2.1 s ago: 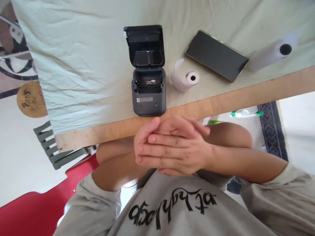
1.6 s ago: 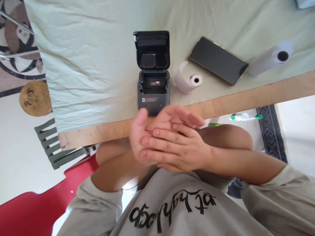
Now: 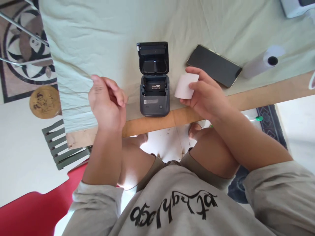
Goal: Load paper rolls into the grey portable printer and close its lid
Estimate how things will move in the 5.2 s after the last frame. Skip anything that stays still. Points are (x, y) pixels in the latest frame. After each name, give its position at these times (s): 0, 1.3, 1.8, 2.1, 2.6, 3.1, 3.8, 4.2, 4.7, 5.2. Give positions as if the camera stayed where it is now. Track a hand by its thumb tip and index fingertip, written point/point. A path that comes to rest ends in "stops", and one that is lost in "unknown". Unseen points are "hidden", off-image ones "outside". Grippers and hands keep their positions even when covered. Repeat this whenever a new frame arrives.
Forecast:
grey portable printer: (155, 90) (156, 92) (165, 93) (170, 90) (168, 89) (165, 91) (166, 93) stops
white paper roll with narrow core: (186, 86) (176, 84) (197, 79) (208, 76) (210, 72) (183, 97) (184, 81) (171, 83) (172, 89) (166, 100)
left hand: (94, 74)/(118, 89) (123, 76)/(141, 78) (150, 97)/(148, 82) (150, 90)/(156, 79) (147, 87)/(155, 73) (150, 91)/(154, 75) (149, 92)/(154, 78) (156, 97)/(156, 77) (150, 92)/(158, 77) (165, 105)/(154, 79)
right hand: (189, 85)/(188, 71) (179, 77)/(172, 71) (205, 73)/(196, 63) (223, 63)/(211, 57) (209, 81)/(197, 56) (179, 108)/(169, 90) (178, 99)/(180, 78) (179, 90)/(171, 85) (181, 89)/(173, 90) (169, 112)/(170, 106)

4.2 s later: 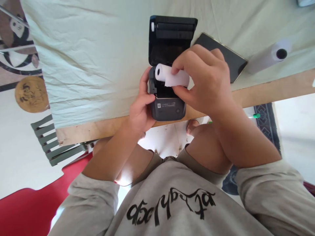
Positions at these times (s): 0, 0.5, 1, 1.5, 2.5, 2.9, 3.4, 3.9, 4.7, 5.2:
grey portable printer: (167, 90) (168, 90) (166, 90) (168, 90) (171, 92) (167, 93) (164, 96) (169, 95) (170, 94) (164, 92)
white paper roll with narrow core: (172, 75) (172, 83) (164, 95) (169, 98) (170, 115) (166, 110) (161, 113) (169, 101) (200, 96) (197, 82)
left hand: (155, 91)/(155, 68) (148, 85)/(156, 68) (164, 100)/(153, 70) (166, 104)/(153, 70) (164, 91)/(164, 80) (151, 88)/(155, 87) (147, 90)/(151, 90) (153, 89)/(160, 84) (153, 89)/(162, 86) (142, 86)/(157, 88)
right hand: (179, 85)/(172, 79) (182, 83)/(173, 83) (169, 108)/(169, 102) (192, 71)/(198, 30) (180, 102)/(178, 67) (173, 91)/(177, 60) (176, 109)/(176, 69) (200, 53)/(215, 73) (203, 104)/(214, 70) unknown

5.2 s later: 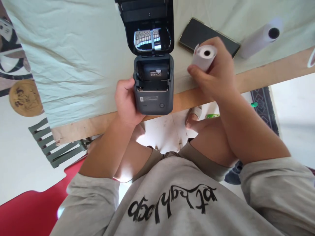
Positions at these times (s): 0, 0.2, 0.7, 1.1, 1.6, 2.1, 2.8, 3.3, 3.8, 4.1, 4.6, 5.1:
grey portable printer: (154, 80) (158, 80) (157, 82) (158, 81) (158, 80) (157, 82) (159, 81) (158, 84) (159, 82) (158, 82) (162, 86) (160, 85)
white paper roll with wide core: (260, 40) (260, 40) (260, 40) (261, 36) hidden hidden hidden (164, 68) (157, 87) (161, 99) (161, 111) (160, 107)
left hand: (131, 75)/(146, 76) (137, 76)/(150, 74) (137, 78)/(150, 74) (137, 78)/(150, 76) (138, 76)/(150, 73) (137, 77)/(149, 76) (141, 77)/(151, 70) (158, 89)/(152, 70) (157, 94)/(146, 64) (161, 97)/(145, 65) (158, 90)/(158, 80) (143, 79)/(151, 71)

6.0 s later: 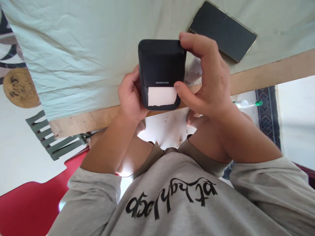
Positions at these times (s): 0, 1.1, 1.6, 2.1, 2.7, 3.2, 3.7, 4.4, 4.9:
grey portable printer: (161, 75) (164, 73) (167, 77) (167, 76) (168, 75) (167, 74) (168, 76) (167, 79) (167, 81)
white paper roll with narrow core: (193, 69) (193, 69) (193, 69) (193, 69) (193, 69) (203, 60) (213, 49) (179, 62) (181, 63)
white paper roll with wide core: (162, 96) (165, 78) (176, 81) (309, 21) (286, 34) stops
left hand: (140, 66)/(145, 79) (147, 83)/(156, 68) (158, 86)/(158, 56) (149, 80)/(154, 58) (151, 80)/(154, 58) (148, 77)/(153, 59) (148, 82)/(155, 60) (159, 83)/(155, 58) (162, 84)/(155, 59)
right hand: (180, 86)/(175, 47) (179, 67)/(177, 69) (183, 84)/(178, 70) (310, 21)/(301, 10) unknown

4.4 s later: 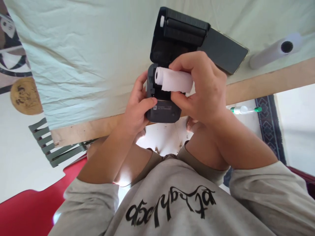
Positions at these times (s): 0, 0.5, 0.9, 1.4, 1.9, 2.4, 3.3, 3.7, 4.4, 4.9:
white paper roll with narrow core: (174, 80) (177, 80) (180, 79) (175, 86) (178, 80) (168, 89) (167, 99) (162, 115) (160, 117) (159, 117)
black smartphone: (225, 51) (225, 51) (225, 51) (225, 51) (225, 51) (225, 51) (225, 51) (225, 51) (210, 42) (213, 30)
left hand: (156, 97)/(153, 73) (160, 97)/(153, 73) (160, 99)/(154, 73) (161, 99)/(157, 74) (160, 98)/(155, 73) (155, 94)/(146, 69) (163, 105)/(149, 68) (155, 100)/(146, 70) (155, 92)/(158, 87) (154, 92)/(157, 87)
right hand: (181, 91)/(170, 73) (183, 92)/(176, 82) (187, 91)/(182, 87) (184, 94)/(175, 89) (180, 88)/(179, 80) (176, 92)/(177, 97) unknown

